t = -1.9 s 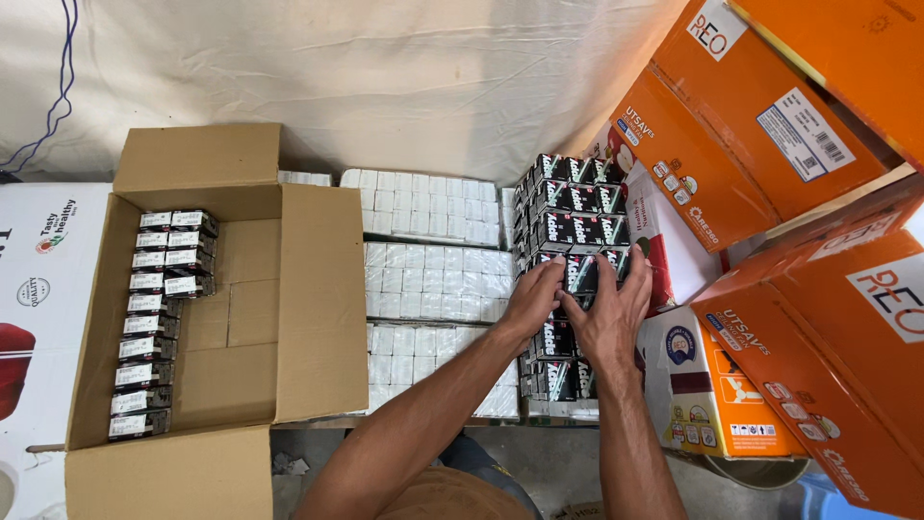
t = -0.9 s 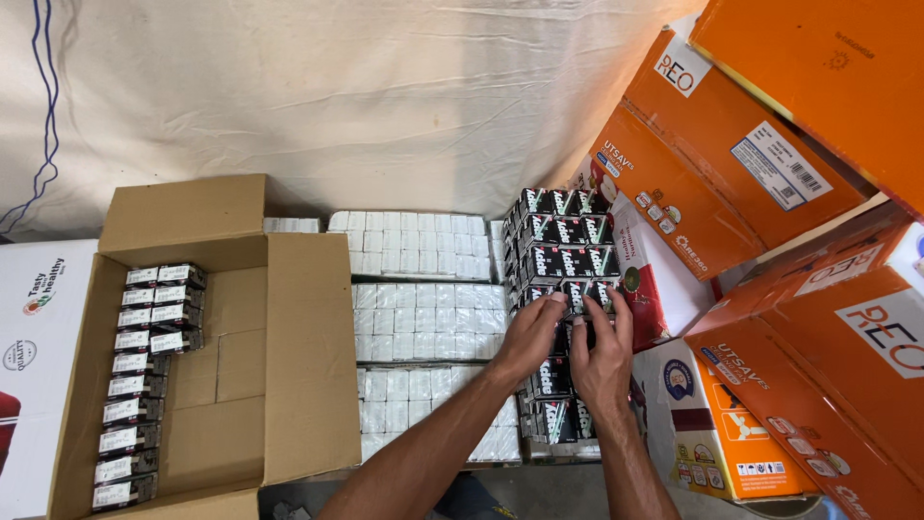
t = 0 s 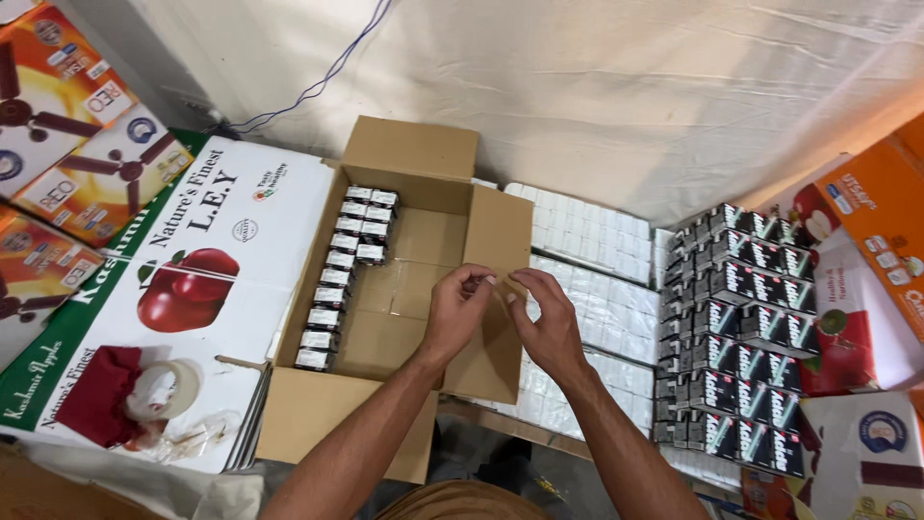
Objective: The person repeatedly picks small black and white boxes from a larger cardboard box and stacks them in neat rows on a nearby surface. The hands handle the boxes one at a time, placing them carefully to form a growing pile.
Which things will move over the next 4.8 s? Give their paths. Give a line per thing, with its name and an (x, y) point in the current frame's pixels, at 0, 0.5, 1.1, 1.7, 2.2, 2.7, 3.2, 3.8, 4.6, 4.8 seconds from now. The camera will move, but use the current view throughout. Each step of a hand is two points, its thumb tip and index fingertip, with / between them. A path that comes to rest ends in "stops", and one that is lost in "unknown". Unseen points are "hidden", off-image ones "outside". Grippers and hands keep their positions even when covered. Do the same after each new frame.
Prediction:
small black and white box: (371, 253) (371, 253) (369, 247) (391, 237) (492, 287) (638, 352) (729, 328) (732, 315) stops
left hand: (486, 281)/(494, 277) (374, 268)/(380, 264) (340, 246)/(369, 258) (381, 240)/(381, 250) (466, 259)/(488, 283) (619, 330)/(630, 353) (737, 316)/(707, 326) (739, 303)/(726, 312) (619, 291)/(625, 282) (539, 269)/(548, 270)
right hand: (513, 297)/(509, 276) (389, 271)/(386, 249) (382, 262)/(382, 240) (390, 263)/(392, 244) (462, 317)/(500, 256) (629, 384)/(667, 341) (723, 357)/(757, 327) (735, 343)/(744, 322) (632, 316)/(634, 298) (568, 300)/(570, 282)

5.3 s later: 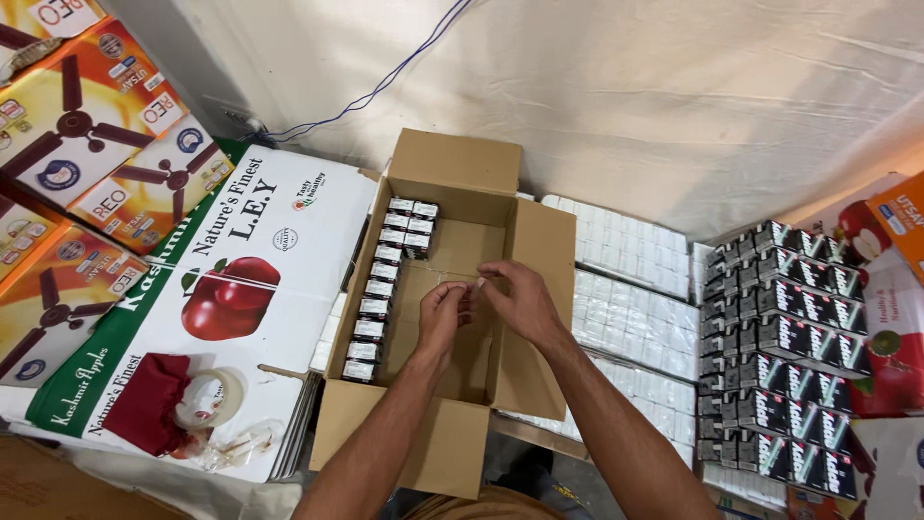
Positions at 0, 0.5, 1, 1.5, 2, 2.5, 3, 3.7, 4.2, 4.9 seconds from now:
small black and white box: (416, 243) (418, 241) (437, 261) (460, 260) (566, 295) (701, 406) (855, 403) (866, 406) (860, 399) (860, 399)
left hand: (465, 289)/(473, 287) (417, 248)/(435, 253) (430, 253)/(428, 257) (468, 269)/(437, 259) (554, 269)/(568, 287) (706, 361)/(710, 402) (837, 369)/(819, 378) (848, 377)/(834, 386) (819, 382)/(818, 388) (572, 328)/(589, 325)
right hand: (489, 284)/(478, 269) (428, 258)/(427, 236) (435, 278)/(439, 273) (467, 278)/(476, 270) (559, 318)/(581, 295) (695, 435)/(721, 386) (834, 432)/(861, 388) (838, 444)/(843, 426) (771, 424)/(770, 429) (564, 362)/(559, 362)

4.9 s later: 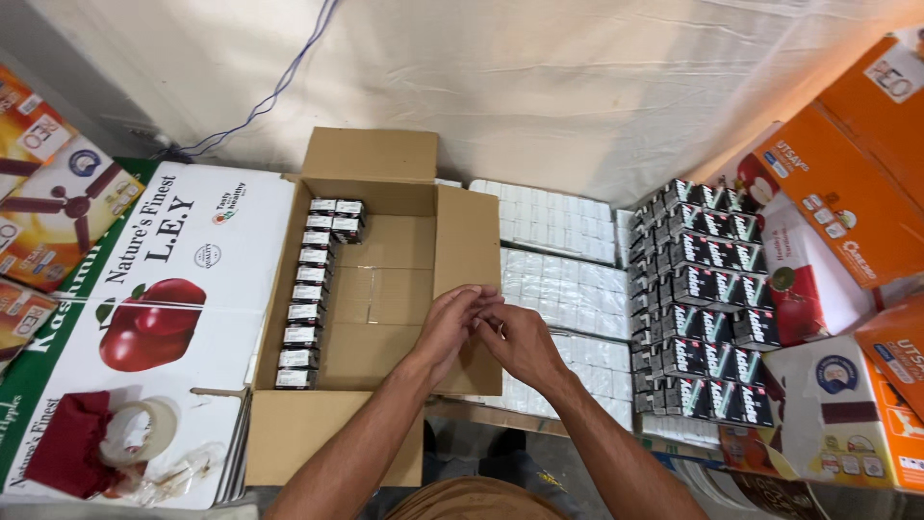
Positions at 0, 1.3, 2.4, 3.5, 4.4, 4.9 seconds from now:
small black and white box: (346, 227) (352, 231) (425, 246) (704, 323) (709, 316) (715, 311)
left hand: (480, 291)/(498, 287) (334, 227)/(354, 238) (395, 225)/(416, 241) (708, 306)/(701, 314) (695, 307)/(700, 308) (590, 296)/(597, 298)
right hand: (480, 326)/(477, 327) (347, 240)/(355, 236) (414, 269)/(415, 218) (698, 349)/(735, 338) (721, 350)/(738, 328) (596, 327)/(599, 299)

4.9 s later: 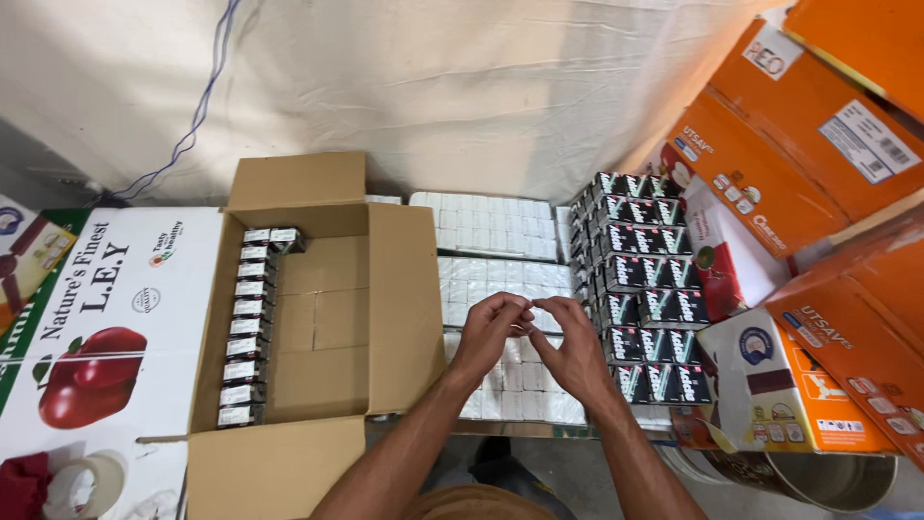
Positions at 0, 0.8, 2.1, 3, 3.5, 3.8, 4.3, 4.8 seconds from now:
small black and white box: (286, 238) (286, 238) (308, 255) (525, 278) (612, 308) (627, 302) (622, 299) (630, 302)
left hand: (522, 303)/(530, 304) (229, 267)/(267, 262) (285, 252)/(294, 247) (512, 285)/(512, 284) (609, 314)/(597, 314) (626, 289)/(605, 302) (619, 289)/(607, 297) (590, 290)/(597, 294)
right hand: (532, 333)/(532, 304) (292, 275)/(292, 249) (294, 255)/(298, 239) (534, 279)/(537, 267) (603, 333)/(634, 305) (618, 328)/(649, 303) (633, 325)/(637, 311) (640, 329)/(640, 310)

